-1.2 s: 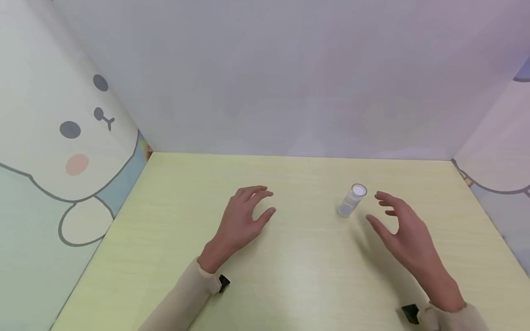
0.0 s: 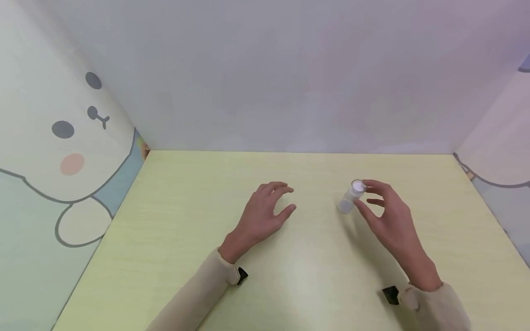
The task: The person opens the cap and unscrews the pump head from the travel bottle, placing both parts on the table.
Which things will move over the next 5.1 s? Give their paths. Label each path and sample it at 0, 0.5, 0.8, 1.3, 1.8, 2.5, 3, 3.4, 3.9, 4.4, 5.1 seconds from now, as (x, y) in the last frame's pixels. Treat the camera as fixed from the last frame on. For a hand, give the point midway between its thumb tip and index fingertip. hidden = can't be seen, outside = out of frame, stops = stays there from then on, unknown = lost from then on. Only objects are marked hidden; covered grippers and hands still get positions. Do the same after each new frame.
clear travel bottle: (347, 203) (347, 202) (347, 202) (341, 204) (332, 208) (314, 216) (311, 218) (308, 217) (307, 216) (302, 212) (303, 210)
clear plastic cap: (357, 188) (357, 187) (357, 188) (355, 189) (352, 194) (339, 206) (334, 207) (334, 203) (337, 204) (334, 205) (331, 213)
white pump head: (354, 191) (354, 191) (354, 192) (351, 192) (347, 196) (333, 207) (328, 210) (327, 207) (330, 205) (327, 205) (325, 212)
left hand: (294, 201) (299, 204) (302, 206) (306, 210) (311, 212) (317, 216) (318, 220) (318, 220) (317, 217) (312, 214) (308, 213)
right hand: (364, 194) (363, 192) (362, 193) (360, 194) (355, 197) (338, 208) (335, 210) (334, 208) (335, 208) (332, 207) (324, 217)

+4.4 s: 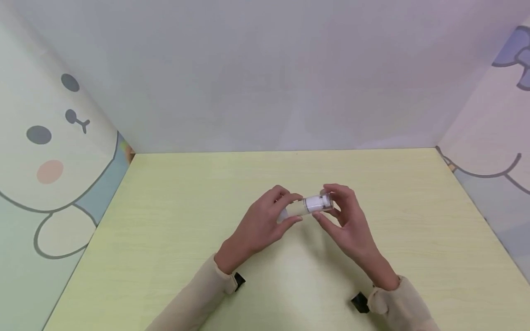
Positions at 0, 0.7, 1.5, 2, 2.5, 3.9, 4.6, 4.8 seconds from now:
clear plastic cap: (324, 202) (322, 211) (325, 204) (326, 202) (335, 195) (330, 203) (326, 207) (325, 207)
right hand: (322, 205) (315, 215) (325, 204) (327, 205) (338, 199) (329, 205) (328, 209) (328, 210)

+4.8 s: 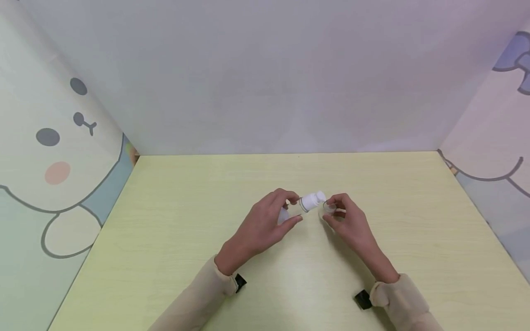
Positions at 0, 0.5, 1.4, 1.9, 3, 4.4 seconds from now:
clear travel bottle: (291, 211) (291, 212) (292, 213) (295, 217) (303, 226) (303, 243)
white pump head: (312, 200) (312, 201) (312, 202) (315, 204) (321, 211) (323, 231)
left hand: (300, 213) (300, 214) (301, 215) (304, 218) (311, 228) (312, 249)
right hand: (330, 212) (329, 212) (330, 204) (326, 207) (323, 213) (325, 237)

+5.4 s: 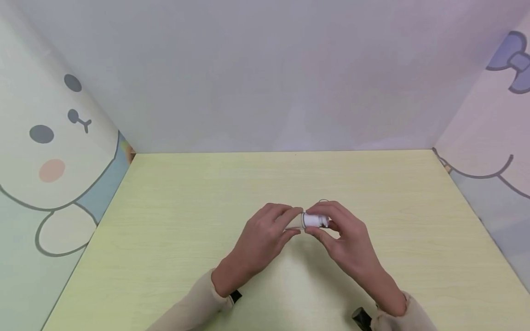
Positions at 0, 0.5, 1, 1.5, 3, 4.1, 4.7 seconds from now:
clear travel bottle: (292, 222) (292, 226) (294, 231) (293, 237) stops
white pump head: (315, 221) (315, 223) (312, 229) (307, 235) (308, 221) stops
left hand: (302, 225) (306, 229) (306, 237) stops

